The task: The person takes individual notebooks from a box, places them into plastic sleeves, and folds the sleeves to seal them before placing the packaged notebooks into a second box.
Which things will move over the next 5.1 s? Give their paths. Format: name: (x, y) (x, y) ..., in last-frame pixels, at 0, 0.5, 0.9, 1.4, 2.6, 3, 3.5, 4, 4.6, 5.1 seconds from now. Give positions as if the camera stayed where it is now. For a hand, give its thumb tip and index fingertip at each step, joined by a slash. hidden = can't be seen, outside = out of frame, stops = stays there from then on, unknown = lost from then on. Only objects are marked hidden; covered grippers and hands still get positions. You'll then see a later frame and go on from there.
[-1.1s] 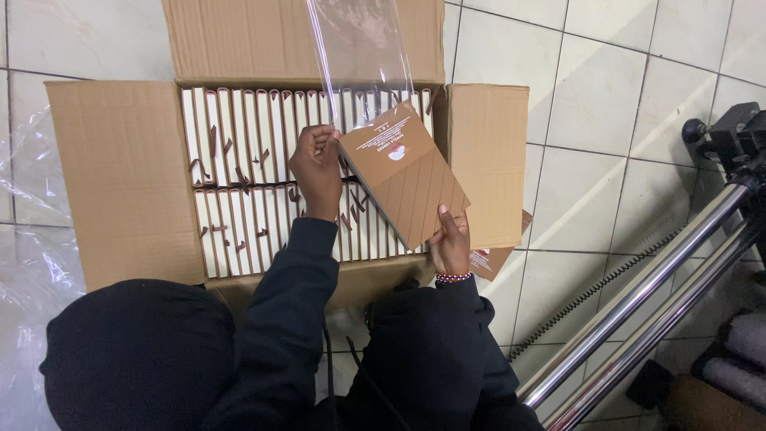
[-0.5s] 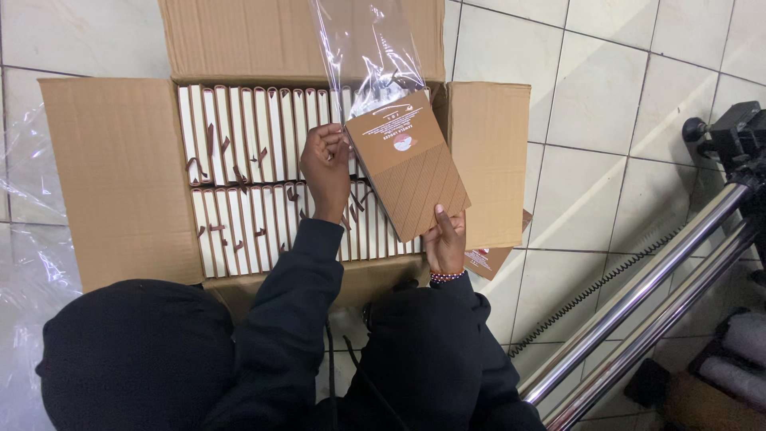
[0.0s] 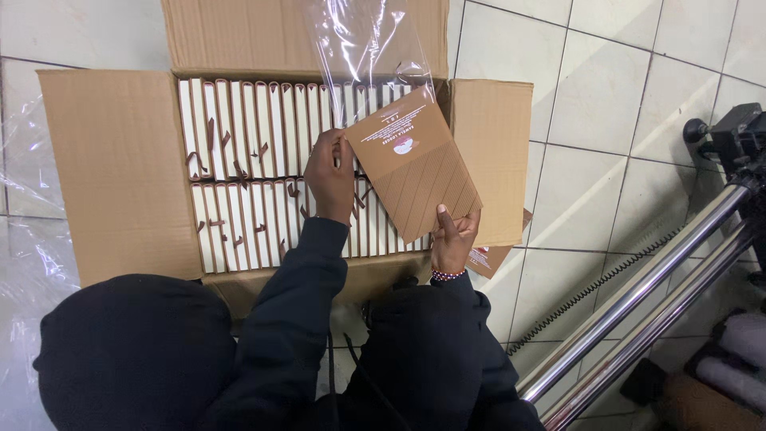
brown notebook with white logo: (413, 163) (413, 162) (414, 160) (400, 158) (384, 143) (394, 134) (395, 132) (401, 123) (396, 118) (385, 121)
clear plastic sleeve: (371, 55) (370, 58) (373, 59) (358, 70) (357, 85) (374, 84) (384, 86) (391, 82) (389, 86) (378, 104)
left hand: (341, 139)/(342, 131) (339, 138)/(339, 130) (351, 143)/(340, 130) (363, 156)/(373, 151) (303, 195)/(314, 185) (345, 161)/(354, 150) (361, 156)/(367, 144) (394, 160)/(385, 154) (390, 170)/(382, 161) (400, 182)/(395, 177)
right hand: (443, 203)/(468, 188) (443, 202)/(468, 188) (441, 199)/(455, 192) (427, 194)/(443, 213) (417, 182)/(415, 170) (418, 196)/(430, 214) (416, 193)/(429, 208) (428, 181)/(437, 198) (426, 186)/(440, 206) (418, 175)/(424, 183)

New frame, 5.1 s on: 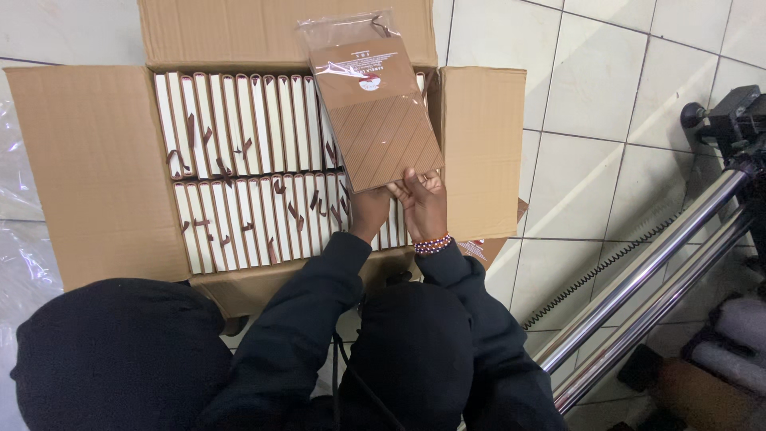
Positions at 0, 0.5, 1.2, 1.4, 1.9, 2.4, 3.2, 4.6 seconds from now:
brown notebook with white logo: (376, 114) (363, 83) (361, 97) (360, 98) (365, 108) (363, 117) (367, 120) (357, 110)
clear plastic sleeve: (369, 96) (363, 87) (361, 98) (360, 99) (365, 109) (363, 117) (367, 120) (357, 111)
left hand: (393, 176)/(387, 171) (392, 164)/(395, 159) (383, 178)/(384, 172) (379, 178)/(381, 174) (371, 181)/(373, 181) (351, 191)/(331, 184) (352, 192)/(350, 194) (345, 184)/(336, 184)
right hand: (411, 169)/(418, 177) (388, 146)/(405, 172) (399, 167)/(403, 161) (399, 173)/(404, 174) (404, 184)/(407, 186) (380, 190)/(382, 189) (379, 188)/(383, 185) (387, 183)/(389, 182)

